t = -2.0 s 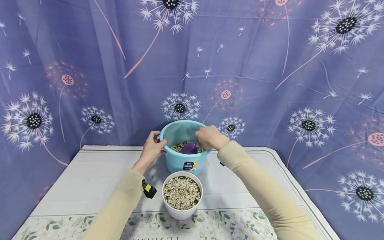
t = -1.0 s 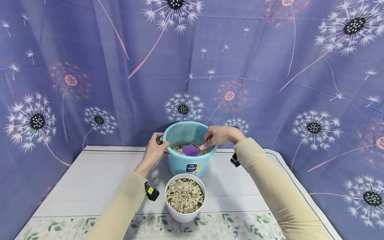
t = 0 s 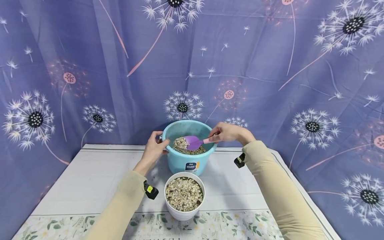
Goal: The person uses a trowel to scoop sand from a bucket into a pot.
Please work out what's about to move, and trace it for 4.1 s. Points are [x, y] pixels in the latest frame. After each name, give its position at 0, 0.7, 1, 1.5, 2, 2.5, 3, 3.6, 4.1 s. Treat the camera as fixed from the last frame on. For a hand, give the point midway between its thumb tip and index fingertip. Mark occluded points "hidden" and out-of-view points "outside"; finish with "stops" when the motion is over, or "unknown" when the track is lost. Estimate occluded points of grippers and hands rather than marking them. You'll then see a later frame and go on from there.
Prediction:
purple trowel with pink handle: [197, 143] [203, 150] [204, 160] [202, 179] [202, 182] [202, 181] [200, 180] stops
left hand: [169, 136] [162, 146] [168, 169] [176, 190] stops
right hand: [209, 143] [219, 149] [222, 159] [216, 179] [216, 184] [215, 182] [215, 180] stops

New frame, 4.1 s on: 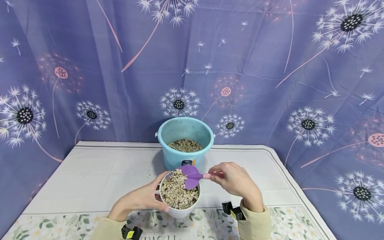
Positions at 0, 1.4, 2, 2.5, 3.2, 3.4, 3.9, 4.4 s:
purple trowel with pink handle: [195, 177] [196, 170] [196, 170] [195, 170] [194, 162] [195, 157] [197, 143] [197, 135]
left hand: [173, 188] [173, 188] [173, 188] [173, 188] [173, 189] [170, 185] [164, 157] [163, 140]
right hand: [209, 177] [215, 172] [215, 172] [215, 172] [213, 169] [214, 165] [214, 150] [211, 139]

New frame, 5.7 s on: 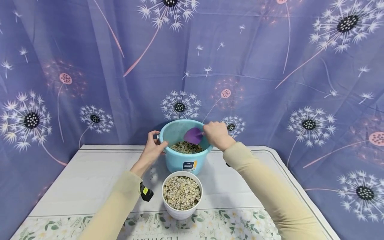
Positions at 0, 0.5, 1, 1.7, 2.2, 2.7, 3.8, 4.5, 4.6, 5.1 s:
purple trowel with pink handle: [196, 135] [195, 137] [193, 150] [187, 150] [187, 143] [195, 139] [202, 163] [198, 174] stops
left hand: [165, 137] [165, 137] [165, 138] [165, 137] [166, 136] [165, 137] [170, 186] [172, 189] stops
right hand: [207, 134] [207, 135] [203, 147] [200, 148] [200, 144] [209, 142] [220, 167] [214, 177] stops

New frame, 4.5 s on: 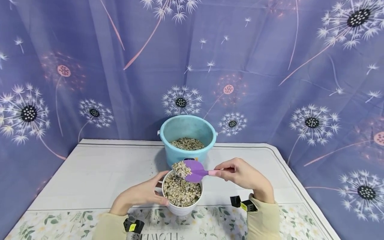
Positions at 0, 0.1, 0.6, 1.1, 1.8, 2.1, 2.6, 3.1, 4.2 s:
purple trowel with pink handle: [199, 172] [199, 172] [198, 173] [200, 173] [202, 172] [203, 172] [203, 171] [202, 168] [212, 137]
right hand: [216, 176] [215, 175] [214, 175] [216, 176] [219, 174] [221, 174] [222, 174] [224, 170] [227, 151]

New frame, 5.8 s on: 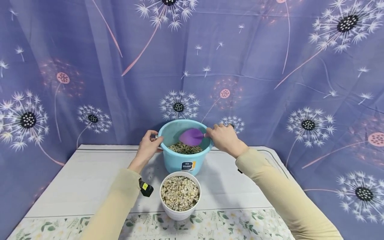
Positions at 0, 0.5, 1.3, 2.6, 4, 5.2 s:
purple trowel with pink handle: [196, 137] [193, 135] [188, 141] [188, 144] [201, 145] [195, 177]
left hand: [163, 136] [163, 136] [162, 136] [163, 136] [156, 147] [172, 186]
right hand: [210, 136] [204, 133] [200, 135] [199, 143] [214, 147] [210, 179]

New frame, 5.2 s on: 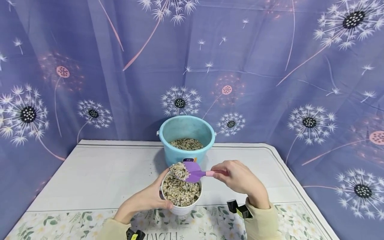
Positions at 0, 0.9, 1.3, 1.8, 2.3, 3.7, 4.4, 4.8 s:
purple trowel with pink handle: [197, 173] [198, 175] [198, 173] [197, 172] [198, 170] [196, 164] [197, 160] [196, 158]
right hand: [212, 176] [215, 177] [215, 175] [212, 176] [215, 174] [217, 166] [218, 165] [218, 162]

